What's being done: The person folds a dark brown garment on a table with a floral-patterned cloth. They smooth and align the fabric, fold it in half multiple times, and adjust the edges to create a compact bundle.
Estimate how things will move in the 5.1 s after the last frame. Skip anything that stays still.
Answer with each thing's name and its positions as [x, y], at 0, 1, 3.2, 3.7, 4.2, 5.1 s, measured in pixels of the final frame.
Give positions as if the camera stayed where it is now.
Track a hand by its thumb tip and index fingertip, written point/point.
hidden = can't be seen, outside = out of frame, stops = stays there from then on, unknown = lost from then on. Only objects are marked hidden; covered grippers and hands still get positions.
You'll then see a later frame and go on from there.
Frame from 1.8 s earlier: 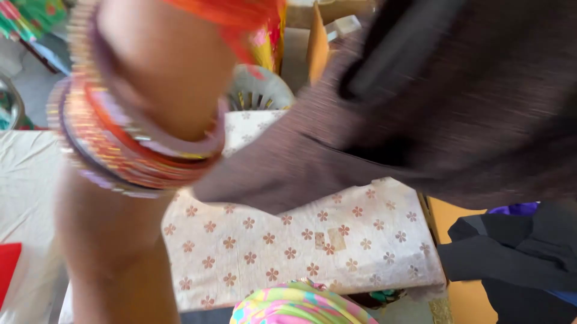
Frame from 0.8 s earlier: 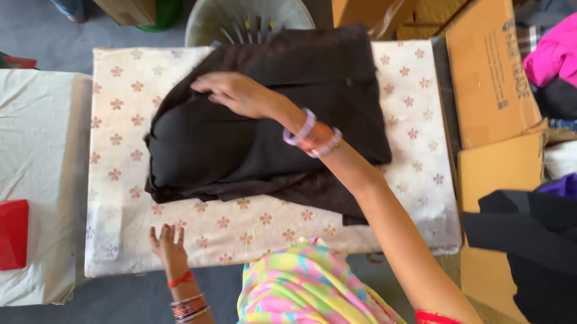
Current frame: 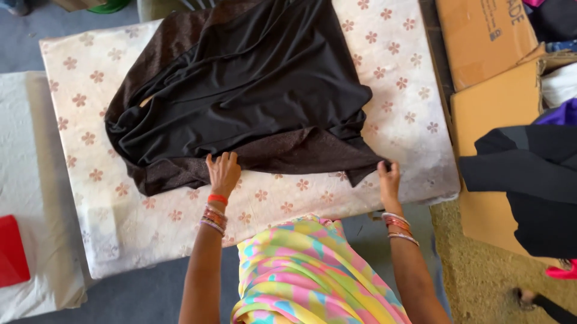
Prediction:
dark brown garment with black lining: [248, 95] [276, 140] [294, 110] [287, 103] [288, 109] [280, 122]
left hand: [233, 165]/[231, 157] [253, 240]/[256, 227] [224, 228]/[215, 214] [237, 216]/[232, 207] [255, 194]/[250, 190] [275, 200]/[268, 188]
right hand: [375, 164]/[382, 157] [427, 241]/[423, 225] unknown

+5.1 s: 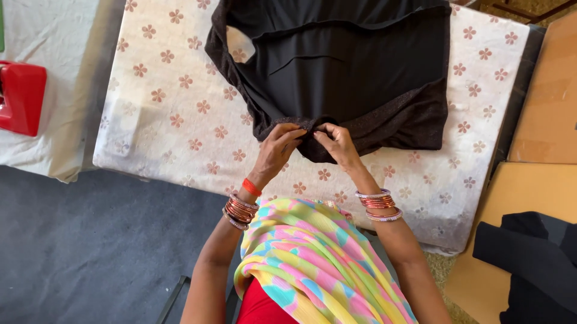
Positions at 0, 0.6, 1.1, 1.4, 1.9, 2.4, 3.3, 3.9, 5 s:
dark brown garment with black lining: [334, 67] [335, 69] [330, 68] [329, 67] [326, 68] [338, 67] [294, 75] [316, 56] [338, 39]
left hand: [301, 144]/[301, 128] [302, 136]/[306, 133] [299, 134]/[303, 136] [302, 133]/[304, 135] [305, 137]/[305, 129] [285, 135]/[274, 111] [128, 140]/[120, 141] [243, 112]/[256, 98] [259, 72]/[257, 60]
right hand: [315, 134]/[311, 134] [318, 138]/[315, 138] [318, 137]/[317, 135] [320, 137]/[320, 133] [323, 148]/[319, 141] [341, 147]/[340, 140] [325, 176]/[321, 169] [412, 119]/[416, 108] [431, 95]/[441, 90]

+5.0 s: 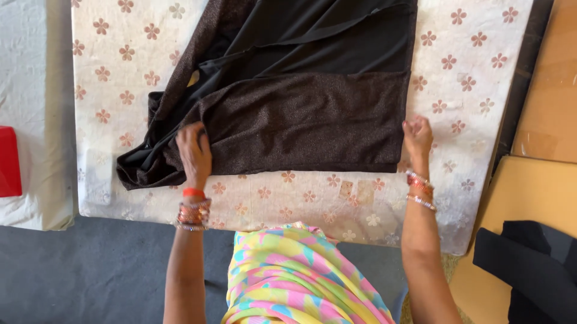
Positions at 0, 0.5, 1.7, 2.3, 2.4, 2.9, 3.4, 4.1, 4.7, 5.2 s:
dark brown garment with black lining: [288, 81] [287, 82] [303, 112] [298, 116] [297, 114] [304, 115] [307, 113] [307, 119] [301, 120] [291, 108]
left hand: [205, 136]/[200, 126] [218, 172]/[219, 160] [229, 206]/[231, 204] [160, 171]/[156, 172] [167, 181]/[161, 175] [158, 175]/[143, 174] [146, 181]/[135, 173] [136, 193]/[123, 190] [215, 159]/[211, 160] [238, 142]/[233, 127]
right hand: [404, 121]/[415, 114] [391, 161]/[400, 158] [421, 229]/[423, 231] [413, 228]/[419, 227] [411, 227]/[418, 228] [412, 227]/[422, 225] [416, 228]/[432, 220] [408, 223]/[428, 218] [411, 217]/[428, 211] [424, 170]/[437, 162]

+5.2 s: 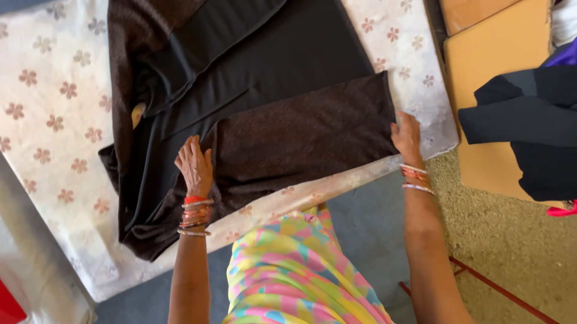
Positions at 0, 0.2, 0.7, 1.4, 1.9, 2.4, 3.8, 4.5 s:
dark brown garment with black lining: [248, 103] [257, 98] [269, 87] [278, 85] [279, 85] [277, 86] [295, 99] [287, 106]
left hand: [208, 150]/[198, 137] [218, 135]/[206, 123] [219, 135]/[214, 131] [288, 183]/[287, 174] [284, 183]/[284, 179] [269, 182]/[272, 176] [231, 216]/[228, 212] [234, 216]/[222, 206]
right hand: [392, 123]/[401, 111] [383, 90]/[383, 69] [387, 69]/[386, 63] [398, 149]/[397, 137] [403, 140]/[408, 135] [413, 139]/[417, 129] [432, 185]/[428, 181] [425, 184]/[431, 170]

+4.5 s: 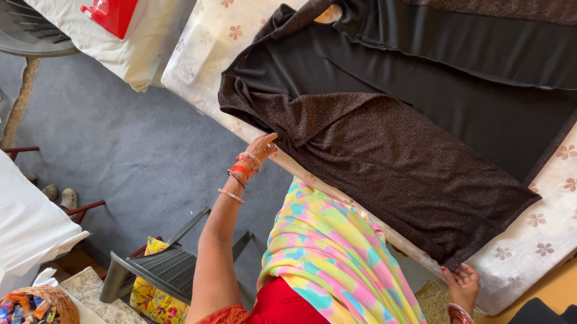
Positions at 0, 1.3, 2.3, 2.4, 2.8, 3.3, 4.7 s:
dark brown garment with black lining: [397, 103] [393, 82] [413, 62] [407, 63] [412, 55] [399, 50] [432, 61]
left hand: [277, 149]/[275, 133] [275, 128]/[266, 128] [350, 78]/[361, 60] [362, 119]/[372, 94] [326, 130]/[329, 106] outside outside
right hand: [444, 267]/[461, 263] [481, 240]/[490, 236] [488, 131]/[506, 121] [441, 150]/[467, 135] [483, 190]/[516, 197] outside outside

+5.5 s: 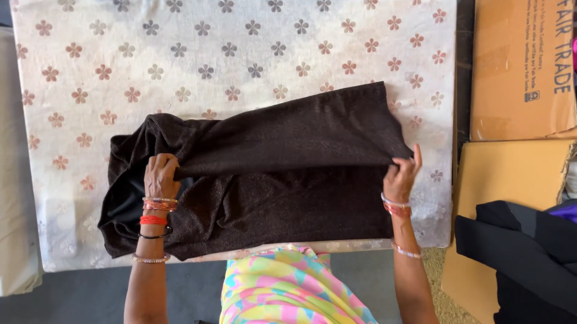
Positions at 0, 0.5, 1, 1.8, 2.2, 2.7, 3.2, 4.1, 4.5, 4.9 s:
dark brown garment with black lining: [266, 176] [259, 192] [261, 187] [249, 195] [251, 191] [247, 193] [242, 198] [216, 196] [238, 198] [249, 200]
left hand: [175, 176]/[179, 166] [152, 185]/[148, 171] [143, 176]/[155, 175] [111, 171]/[115, 179] [118, 182]/[97, 176] [101, 173]/[96, 170] [83, 174]/[78, 181] [86, 209]/[68, 213] [128, 251]/[112, 249] [118, 264]/[106, 260]
right hand: [394, 168]/[394, 164] [363, 175]/[360, 168] [191, 185]/[189, 167] [187, 173]/[185, 163] [163, 170]/[158, 161] [162, 179]/[169, 171] [135, 157]/[134, 150] [114, 174]/[112, 163] [181, 263]/[173, 256] [216, 257]/[207, 248]

